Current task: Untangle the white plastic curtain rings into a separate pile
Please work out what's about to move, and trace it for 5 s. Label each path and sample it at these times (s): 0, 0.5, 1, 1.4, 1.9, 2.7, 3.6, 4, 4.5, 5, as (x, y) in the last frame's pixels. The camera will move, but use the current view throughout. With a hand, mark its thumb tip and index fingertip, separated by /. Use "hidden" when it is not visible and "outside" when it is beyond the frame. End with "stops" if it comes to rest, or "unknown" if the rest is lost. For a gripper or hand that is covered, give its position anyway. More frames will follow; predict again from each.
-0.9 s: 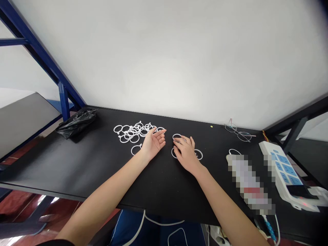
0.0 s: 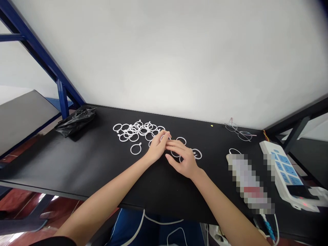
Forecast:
white plastic curtain ring: (167, 139) (166, 142) (162, 142) (161, 143) (162, 139) (159, 133) hidden hidden hidden hidden
white plastic curtain ring: (181, 141) (181, 141) (181, 141) (181, 141) (181, 141) (181, 141) (179, 137) (173, 140) (169, 145) (168, 143)
left hand: (170, 133)/(171, 139) (170, 130)/(171, 138) (159, 127)/(166, 143) (158, 128)/(165, 144) (161, 126)/(167, 136) (161, 134)/(159, 131) (157, 131)/(161, 131) (173, 140)/(170, 135) (178, 145)/(175, 143) (172, 138)/(171, 145)
right hand: (168, 153)/(162, 148) (173, 146)/(170, 146) (168, 149)/(165, 150) (167, 151)/(165, 154) (172, 145)/(169, 146) (175, 144)/(172, 145) (178, 141)/(176, 143) (178, 141)/(178, 141) (179, 138)/(175, 144) (176, 144)/(177, 152)

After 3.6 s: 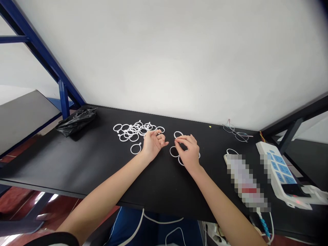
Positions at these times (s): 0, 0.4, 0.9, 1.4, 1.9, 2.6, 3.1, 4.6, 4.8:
white plastic curtain ring: (178, 136) (173, 139) (168, 143) (167, 142) (167, 142) (171, 142) (166, 140) hidden hidden
white plastic curtain ring: (175, 152) (175, 152) (175, 152) (175, 152) (175, 152) (175, 152) (175, 152) (170, 138) (166, 140)
left hand: (156, 131)/(160, 132) (172, 139)/(169, 134) (177, 144)/(174, 143) (171, 138)/(170, 145) (171, 138)/(171, 145) (176, 138)/(174, 144) (168, 132)/(173, 144) (167, 131)/(164, 132) (172, 136)/(169, 131)
right hand: (177, 140)/(175, 143) (177, 140)/(177, 141) (178, 138)/(174, 144) (175, 144)/(176, 152) (175, 145)/(176, 154) (178, 141)/(180, 151) (175, 141)/(173, 142) stops

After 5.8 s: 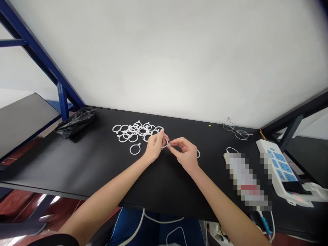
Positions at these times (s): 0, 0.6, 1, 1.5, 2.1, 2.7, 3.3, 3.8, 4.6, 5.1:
white plastic curtain ring: (163, 143) (161, 142) (162, 144) (161, 145) (159, 132) (160, 133) (158, 133) (158, 133) (156, 134) hidden
white plastic curtain ring: hidden hidden hidden hidden (188, 155) (179, 142) (179, 139) (182, 135) (183, 137) (177, 141)
white plastic curtain ring: hidden hidden hidden hidden (182, 158) (174, 152) (179, 148) stops
left hand: (164, 129)/(168, 143) (163, 128)/(165, 144) (163, 129)/(166, 145) (163, 131)/(164, 146) (162, 126)/(162, 133) (162, 129)/(162, 133) (154, 128)/(164, 132) (156, 128)/(164, 132) (158, 127)/(169, 131) (171, 135)/(172, 135)
right hand: (168, 147)/(171, 144) (168, 147)/(168, 150) (168, 148)/(167, 153) (167, 149)/(167, 155) (186, 141)/(190, 145) (176, 147)/(175, 146) (179, 142)/(179, 143) (179, 139)/(181, 140) (179, 138)/(181, 132) (174, 142)/(178, 145)

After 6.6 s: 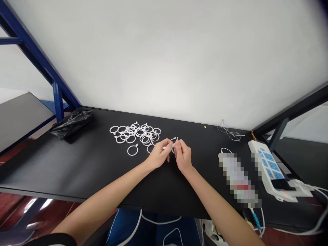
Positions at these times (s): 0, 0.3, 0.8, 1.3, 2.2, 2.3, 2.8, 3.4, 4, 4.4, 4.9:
white plastic curtain ring: (169, 146) (169, 146) (160, 138) hidden hidden hidden hidden hidden hidden hidden hidden
white plastic curtain ring: (174, 143) (174, 143) (174, 143) (173, 142) (179, 137) (179, 137) (179, 136) (179, 138) (184, 138) (190, 136) (182, 133)
white plastic curtain ring: (176, 150) (176, 150) (176, 150) (176, 150) (175, 146) (175, 146) (172, 143) (168, 139) (170, 140) (175, 154) (177, 155)
left hand: (174, 143)/(173, 150) (174, 142)/(173, 150) (157, 130)/(168, 136) (155, 132)/(165, 135) (176, 144)/(175, 149) (177, 143)/(176, 148) (171, 137)/(173, 148) (167, 134)/(162, 143) (173, 139)/(171, 143) (178, 157)/(181, 155) (179, 157)/(181, 155)
right hand: (177, 142)/(177, 152) (177, 142)/(177, 152) (176, 142)/(175, 142) (173, 146)/(171, 145) (176, 142)/(178, 143) (176, 142)/(178, 142) (177, 143)/(177, 144) (176, 143)/(175, 146) (182, 140)/(182, 146) (189, 139)/(183, 139) (182, 139)/(180, 138)

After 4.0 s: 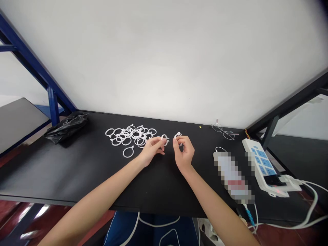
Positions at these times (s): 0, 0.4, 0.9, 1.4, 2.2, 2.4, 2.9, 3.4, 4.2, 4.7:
white plastic curtain ring: (178, 138) (183, 136) (176, 133) (169, 138) (169, 143) (170, 142) (169, 143) (157, 141) hidden hidden
white plastic curtain ring: (164, 140) (170, 154) (172, 155) (173, 155) (173, 155) (173, 155) (173, 155) (173, 155) (166, 145) (163, 139)
left hand: (167, 139)/(165, 143) (173, 157)/(175, 155) (174, 157)/(176, 155) (168, 141)/(171, 137) (170, 144)/(172, 142) (171, 145)/(173, 142) (170, 144)/(172, 141) (160, 143)/(160, 137) (170, 150)/(171, 141) (165, 140)/(166, 135)
right hand: (176, 140)/(176, 146) (182, 139)/(177, 139) (176, 139)/(174, 138) (169, 144)/(166, 146) (174, 139)/(172, 139) (175, 138)/(173, 140) (176, 138)/(174, 140) (172, 154)/(175, 150) (167, 142)/(169, 146) (170, 140)/(170, 148)

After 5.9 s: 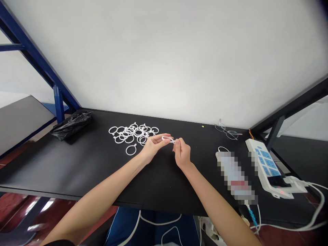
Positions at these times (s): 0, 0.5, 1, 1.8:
white plastic curtain ring: (167, 139) (149, 133) hidden hidden
left hand: (169, 140)/(171, 136) (158, 135)/(152, 136) (143, 135)/(141, 133) (137, 148)/(142, 126)
right hand: (177, 141)/(176, 149) (181, 137)/(180, 141) (170, 138)/(173, 138) (140, 153)/(137, 128)

